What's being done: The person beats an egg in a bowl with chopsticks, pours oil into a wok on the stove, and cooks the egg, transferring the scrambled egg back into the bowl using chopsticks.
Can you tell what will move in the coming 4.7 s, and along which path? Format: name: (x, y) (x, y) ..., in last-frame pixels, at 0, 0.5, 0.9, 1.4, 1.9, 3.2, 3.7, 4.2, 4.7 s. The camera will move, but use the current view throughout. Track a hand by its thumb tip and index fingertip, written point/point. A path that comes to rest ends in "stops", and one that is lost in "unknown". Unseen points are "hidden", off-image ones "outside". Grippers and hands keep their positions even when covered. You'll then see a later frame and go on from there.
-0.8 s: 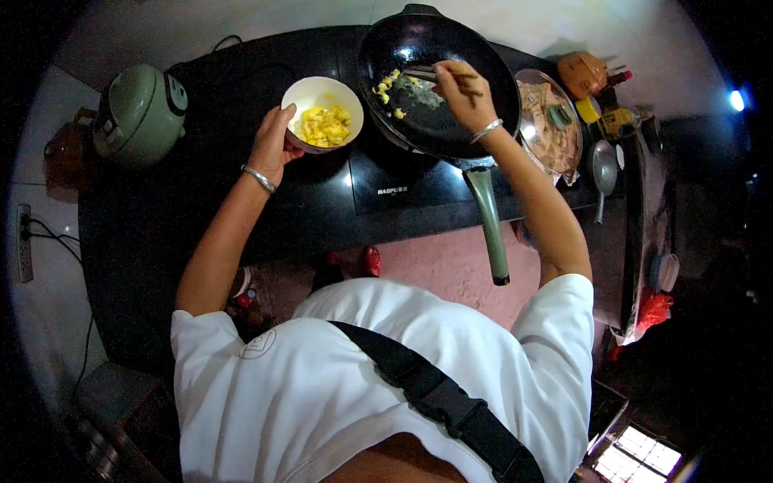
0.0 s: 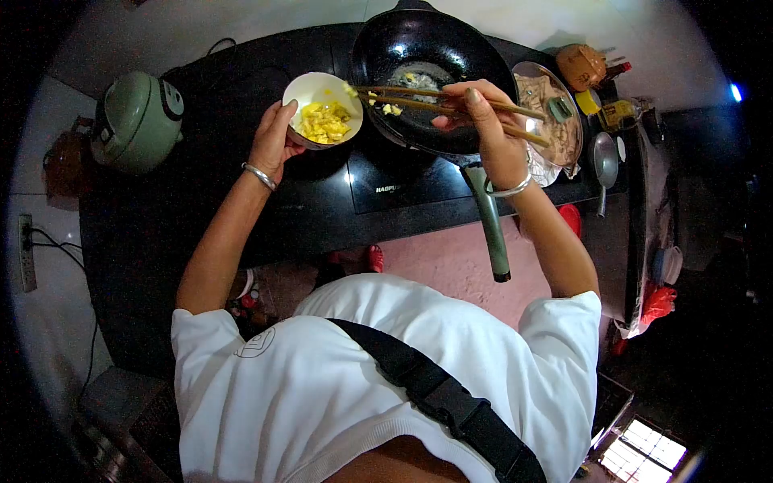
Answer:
white bowl: (322, 110) (323, 110) (322, 109) (321, 110) (324, 110) (324, 110) (325, 110) (325, 110) (306, 119)
pair of wooden chopsticks: (447, 106) (454, 80) (457, 90) (454, 105) (452, 119) (453, 100) (442, 91) (462, 94) (398, 180)
left hand: (294, 101)/(294, 103) (293, 102)/(293, 103) (292, 102)/(293, 102) (293, 104)/(292, 105) (295, 103)/(295, 103) (296, 101)/(296, 102) (296, 102)/(296, 102) (296, 101)/(294, 102) (272, 119)/(281, 118)
right hand: (470, 91)/(450, 92) (453, 71)/(451, 70) (460, 83)/(458, 81) (450, 94)/(446, 93) (443, 114)/(442, 110) (466, 87)/(449, 88) (449, 77)/(437, 79) (486, 71)/(460, 79) (397, 199)/(389, 177)

